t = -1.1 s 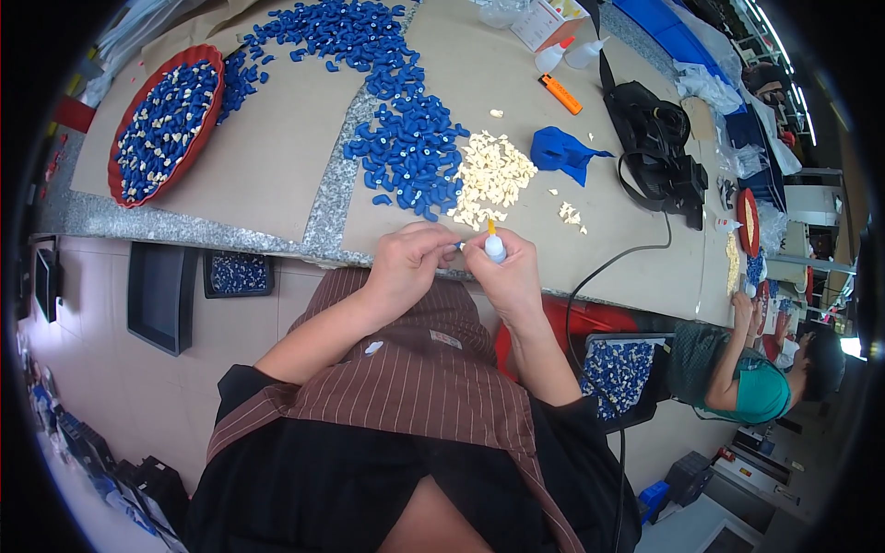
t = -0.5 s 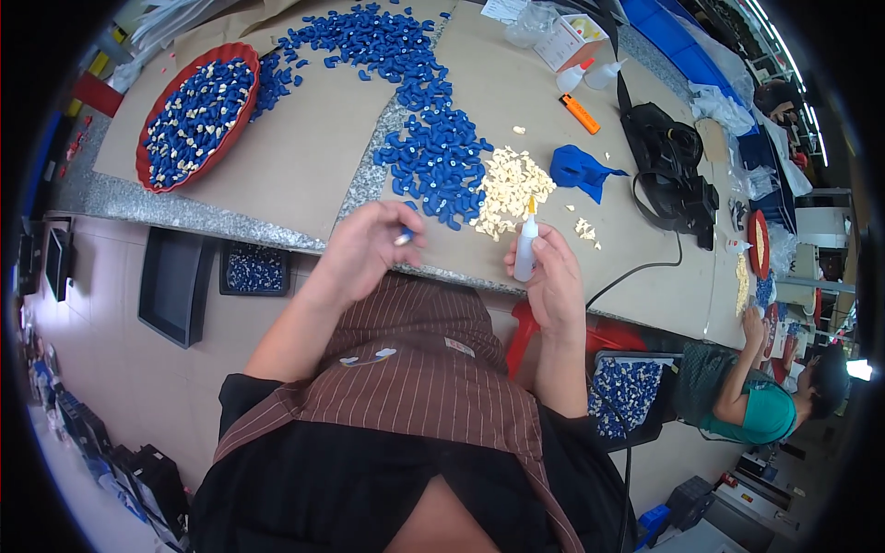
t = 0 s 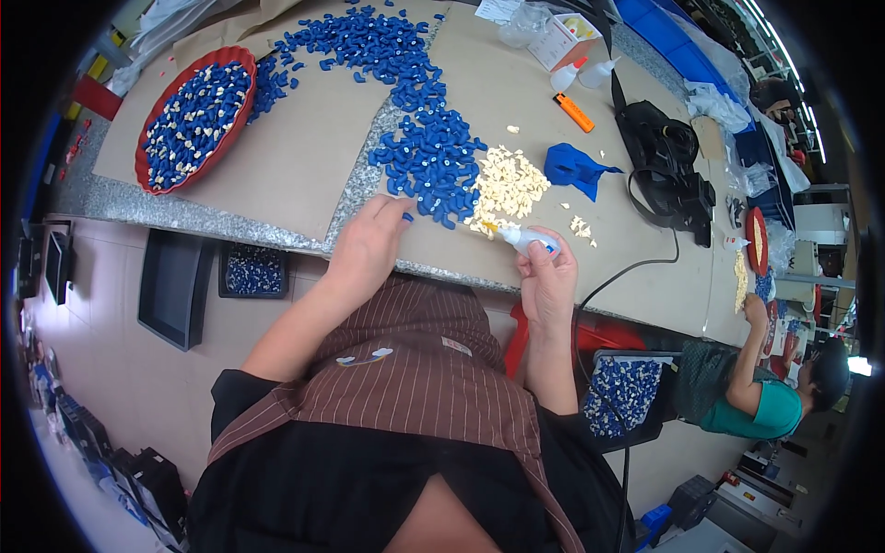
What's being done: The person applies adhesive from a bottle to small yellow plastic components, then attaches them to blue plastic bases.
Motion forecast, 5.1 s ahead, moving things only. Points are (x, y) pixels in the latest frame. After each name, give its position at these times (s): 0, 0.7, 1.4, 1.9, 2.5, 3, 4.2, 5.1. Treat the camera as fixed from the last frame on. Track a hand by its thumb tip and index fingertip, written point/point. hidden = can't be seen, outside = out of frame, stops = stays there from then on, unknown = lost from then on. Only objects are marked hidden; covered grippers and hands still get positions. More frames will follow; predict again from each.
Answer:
white glue bottle with yellow nozzle: (530, 241) (531, 252) (527, 250) (557, 239) (539, 242) (527, 249) (511, 256) (528, 251)
small blue plastic base: (407, 217) (460, 230) (462, 232) (470, 242) (471, 243) (471, 245) (475, 253) hidden
left hand: (407, 224)/(413, 207) (460, 238)/(465, 227) (460, 240)/(464, 227) (469, 251)/(473, 238) unknown
right hand: (542, 242)/(533, 231) (542, 251)/(540, 240) (537, 249)/(533, 242) (546, 245)/(564, 226) (524, 234)/(534, 235) (503, 247)/(503, 246) (486, 254)/(487, 261) (536, 240)/(529, 218)

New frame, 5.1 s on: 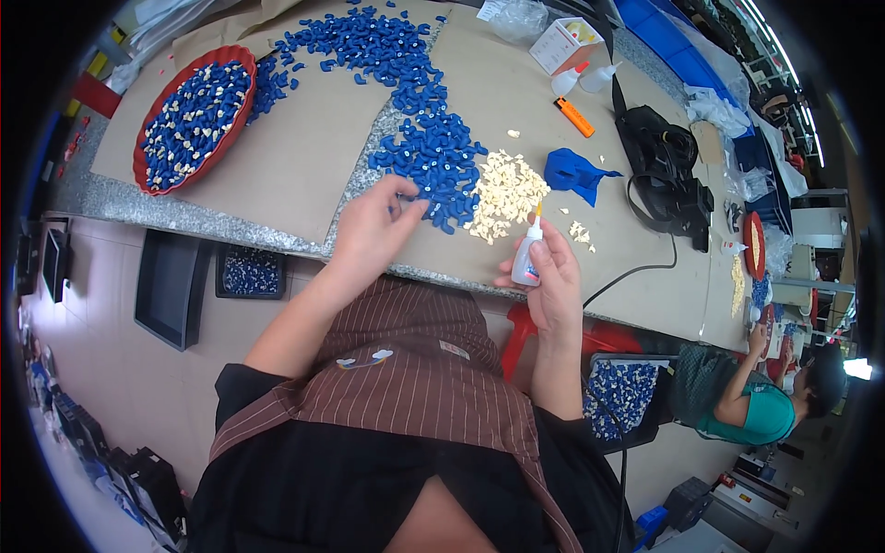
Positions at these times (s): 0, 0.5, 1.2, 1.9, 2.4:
left hand: (425, 211)/(420, 209) (431, 220)/(434, 205) (458, 242)/(461, 232) stops
right hand: (536, 246)/(529, 224) (534, 245)/(537, 229) (543, 253)/(536, 242) (529, 253)/(527, 245) (529, 250)/(527, 244)

